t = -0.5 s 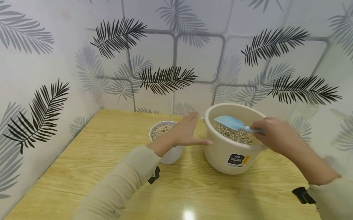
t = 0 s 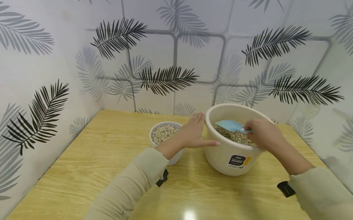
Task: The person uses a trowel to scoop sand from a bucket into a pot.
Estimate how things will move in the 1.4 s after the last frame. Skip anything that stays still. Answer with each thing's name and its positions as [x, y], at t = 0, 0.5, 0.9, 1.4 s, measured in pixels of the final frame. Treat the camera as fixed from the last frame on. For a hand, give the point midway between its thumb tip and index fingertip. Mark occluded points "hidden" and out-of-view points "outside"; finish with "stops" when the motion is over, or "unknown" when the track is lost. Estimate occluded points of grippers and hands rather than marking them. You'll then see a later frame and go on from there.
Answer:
right hand: [244, 133] [240, 133] [238, 134] [236, 129]

